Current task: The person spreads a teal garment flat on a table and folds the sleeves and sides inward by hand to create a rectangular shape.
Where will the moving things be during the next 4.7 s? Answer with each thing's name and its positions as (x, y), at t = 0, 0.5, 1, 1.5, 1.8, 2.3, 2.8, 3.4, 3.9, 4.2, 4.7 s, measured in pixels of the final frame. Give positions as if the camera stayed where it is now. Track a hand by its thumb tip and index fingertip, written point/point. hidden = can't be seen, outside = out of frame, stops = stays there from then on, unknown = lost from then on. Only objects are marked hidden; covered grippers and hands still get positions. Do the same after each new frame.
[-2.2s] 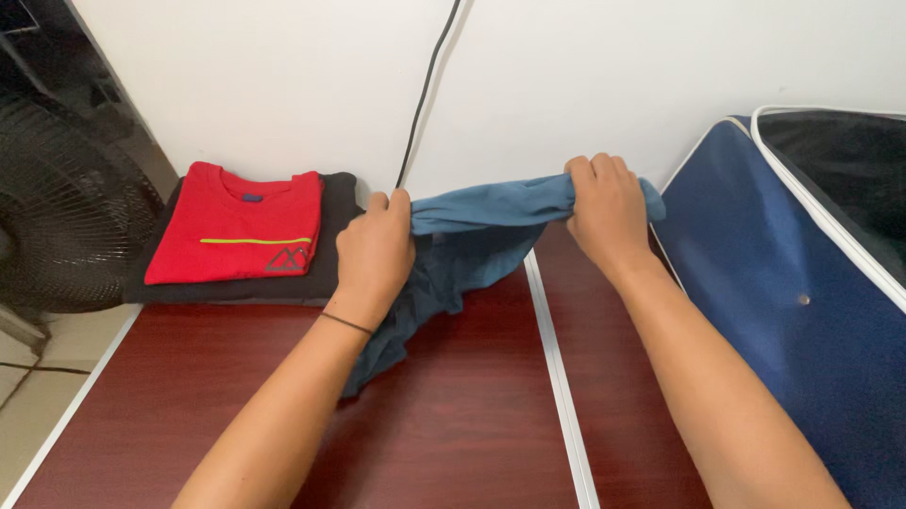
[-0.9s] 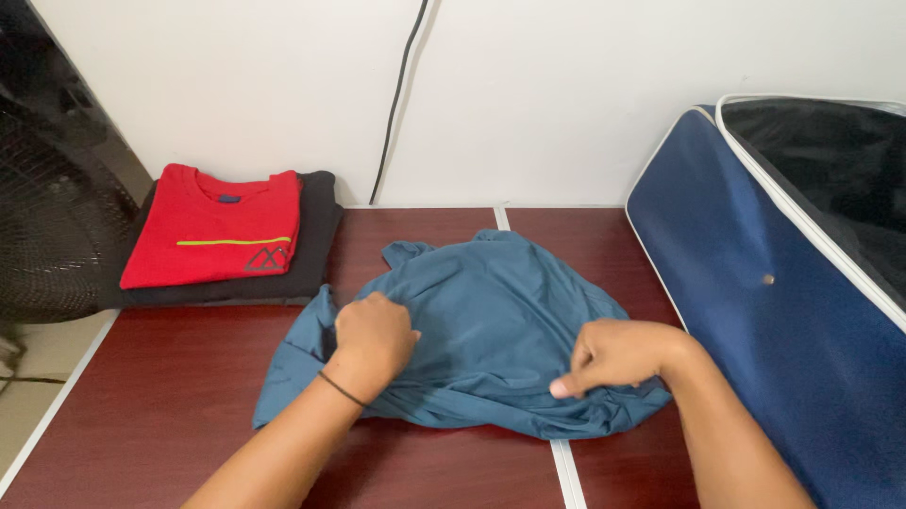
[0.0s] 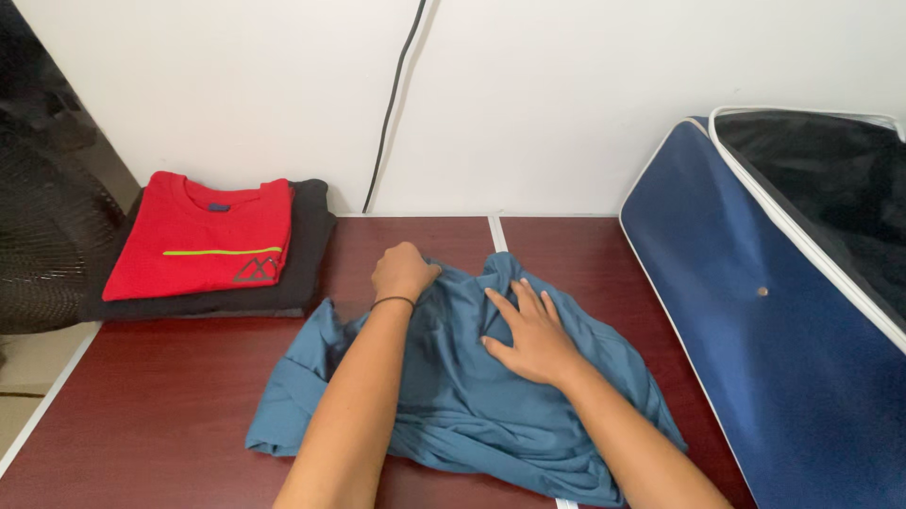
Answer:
teal T-shirt: (464, 389) (471, 385) (453, 391) (445, 412) (446, 417) (455, 402) (450, 404) (461, 417) (461, 432) (452, 440) (454, 429)
left hand: (439, 265)/(415, 262) (448, 220)/(440, 217) (413, 261)/(406, 264) (413, 323)/(388, 311) (356, 345)/(343, 333) (346, 302)/(339, 291) (267, 292)/(264, 283) (437, 253)/(427, 267) (424, 287)/(414, 304) (422, 318)/(407, 332) (390, 358)/(378, 342)
right hand: (486, 345)/(493, 290) (490, 362)/(518, 301) (459, 279)/(460, 267) (496, 304)/(501, 278) (530, 320)/(537, 293) (486, 297)/(497, 276) (481, 291)/(496, 266) (478, 338)/(491, 329) (482, 340)/(496, 314) (475, 340)/(490, 313) (488, 297)/(499, 271)

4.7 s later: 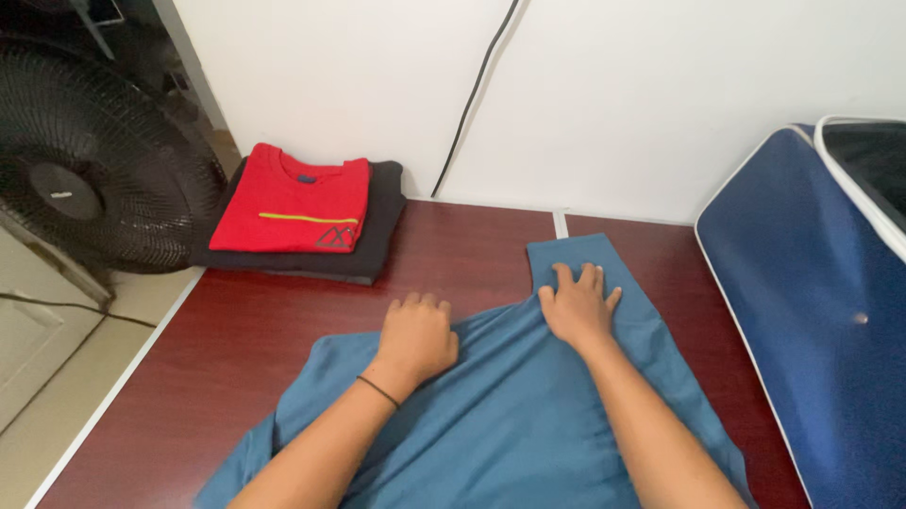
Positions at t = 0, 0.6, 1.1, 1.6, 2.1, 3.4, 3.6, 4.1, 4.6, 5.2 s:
teal T-shirt: (503, 410) (483, 434) (487, 486) (480, 435) (470, 443) (469, 421) (467, 423) (455, 431) (437, 422) (442, 428)
left hand: (448, 333)/(439, 317) (394, 305)/(382, 300) (375, 379)/(351, 377) (367, 285)/(359, 289) (368, 305)/(354, 304) (328, 280)/(312, 278) (337, 284)/(316, 281) (285, 335)/(264, 319) (229, 316)/(228, 303) (245, 269)/(233, 257)
right hand: (547, 288)/(560, 263) (540, 309)/(547, 284) (555, 372)/(571, 340) (543, 303)/(558, 277) (543, 314)/(556, 288) (425, 331)/(423, 316) (428, 335)/(423, 316) (430, 334)/(425, 317) (356, 348)/(349, 329) (322, 370)/(316, 333)

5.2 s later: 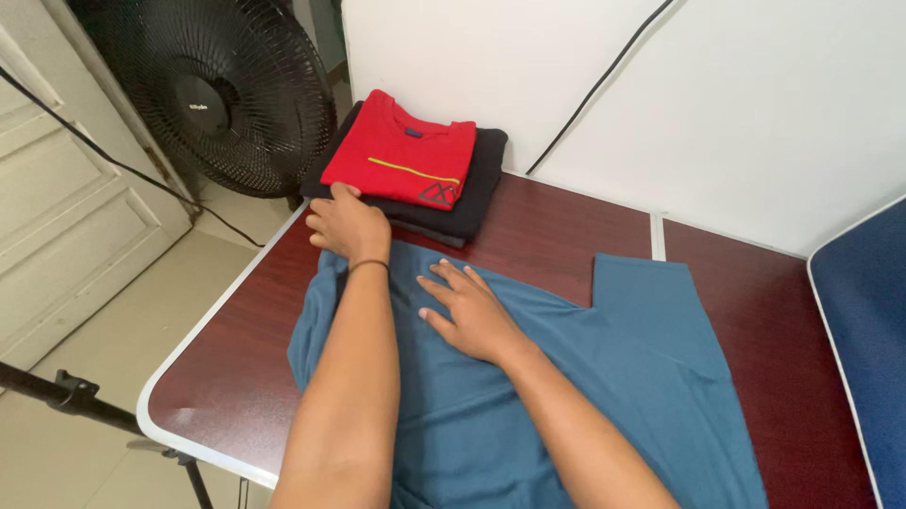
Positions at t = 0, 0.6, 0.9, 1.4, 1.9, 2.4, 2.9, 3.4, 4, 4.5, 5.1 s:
teal T-shirt: (521, 396) (518, 400) (518, 395) (509, 395) (493, 390) (490, 383) (505, 377) (533, 368) (528, 375) (536, 385) (553, 359)
left hand: (360, 206)/(351, 192) (396, 235)/(397, 223) (377, 272)/(373, 262) (388, 241)/(376, 234) (394, 257)/(384, 236) (388, 261)/(371, 243) (580, 349)/(578, 321) (602, 315)/(594, 276) (592, 349)/(581, 304) (588, 353)/(576, 311) (588, 291)/(579, 281)
right hand: (424, 314)/(421, 279) (473, 308)/(471, 280) (467, 308)/(461, 280) (466, 307)/(460, 280) (469, 304)/(464, 275) (542, 303)/(543, 276) (656, 352)/(694, 338) (667, 299)/(691, 270) (671, 303)/(687, 277) (665, 327)/(687, 297) (671, 289)/(691, 272)

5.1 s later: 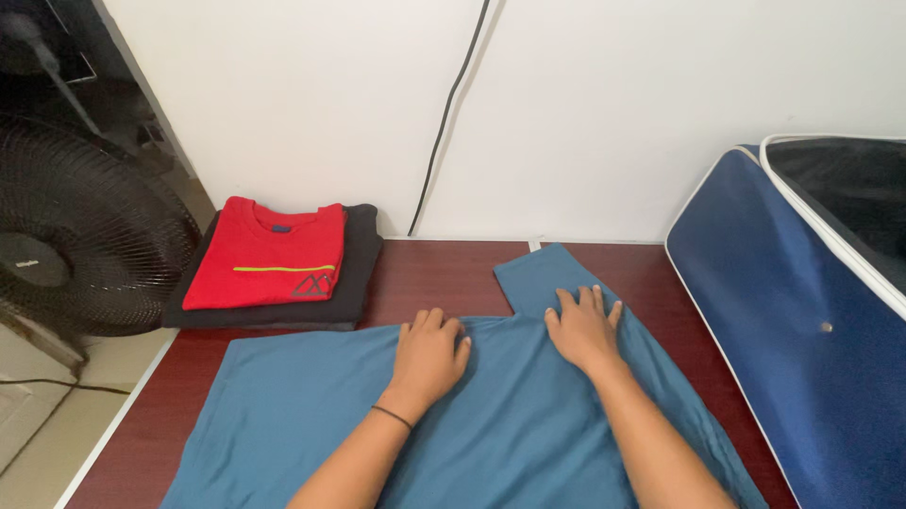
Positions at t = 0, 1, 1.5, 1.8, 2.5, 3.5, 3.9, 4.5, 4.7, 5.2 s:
teal T-shirt: (460, 417) (479, 441) (461, 435) (458, 437) (451, 434) (455, 452) (453, 452) stops
left hand: (467, 342)/(458, 334) (447, 373)/(442, 352) (329, 388)/(330, 349) (313, 376)/(309, 347) (370, 346)/(362, 351) (379, 351)/(371, 359) (382, 355)/(381, 353) (365, 363)/(358, 359) (324, 371)/(320, 364) (308, 372)/(292, 368)
right hand: (550, 313)/(564, 290) (555, 333)/(567, 307) (558, 317)/(568, 290) (553, 321)/(562, 296) (510, 328)/(509, 318) (516, 343)/(516, 330) (495, 346)/(496, 336) (497, 340)/(505, 332) (501, 335)/(501, 332) (501, 330)/(500, 330)

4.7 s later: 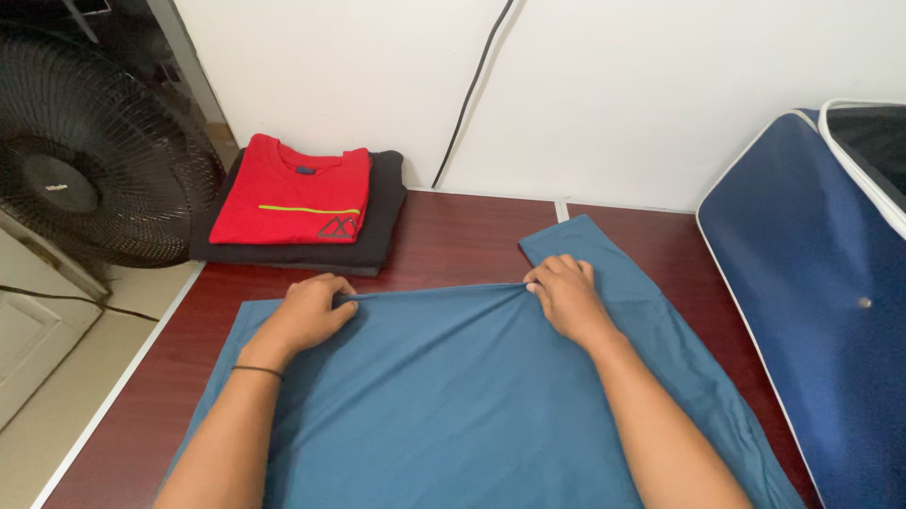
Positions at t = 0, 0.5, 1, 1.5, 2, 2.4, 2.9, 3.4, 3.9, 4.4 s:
left hand: (354, 307)/(350, 300) (337, 307)/(322, 302) (260, 309)/(260, 303) (268, 311)/(267, 302) (245, 302)/(243, 295) (245, 302)/(251, 286) (245, 303)/(234, 295) (239, 290)/(234, 279) (312, 302)/(268, 295) (332, 305)/(268, 289)
right hand: (529, 286)/(529, 283) (530, 281)/(528, 281) (528, 282)/(530, 279) (451, 296)/(449, 285) (370, 290)/(371, 288) (372, 287)/(373, 287) (372, 287)/(375, 281) (369, 288)/(372, 280) (379, 310)/(379, 295) (471, 302)/(468, 272)

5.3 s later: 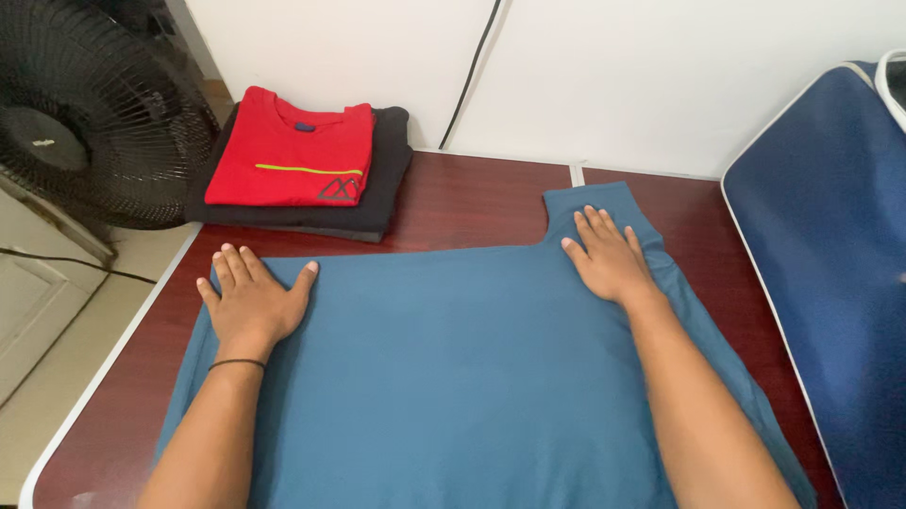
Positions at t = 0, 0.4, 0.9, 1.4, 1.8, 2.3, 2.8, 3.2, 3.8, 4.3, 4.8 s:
teal T-shirt: (467, 375) (470, 378) (467, 376) (465, 379) (464, 368) (468, 360) stops
left hand: (311, 267)/(237, 248) (294, 267)/(219, 247) (304, 268)/(240, 225) (486, 303)/(486, 272) (489, 291)/(482, 253) (553, 270)/(553, 241) (549, 270)/(550, 235) (547, 271)/(546, 233) (543, 265)/(538, 237) (542, 266)/(536, 233) (537, 260)/(538, 233)
right hand: (568, 244)/(581, 213) (576, 241)/(589, 211) (585, 241)/(598, 211) (564, 247)/(562, 224) (575, 244)/(575, 218) (575, 241)/(573, 212) (594, 218)/(598, 191) (577, 210)/(579, 181) (558, 209)/(554, 193) (563, 206)/(563, 182) (576, 198)/(584, 173)

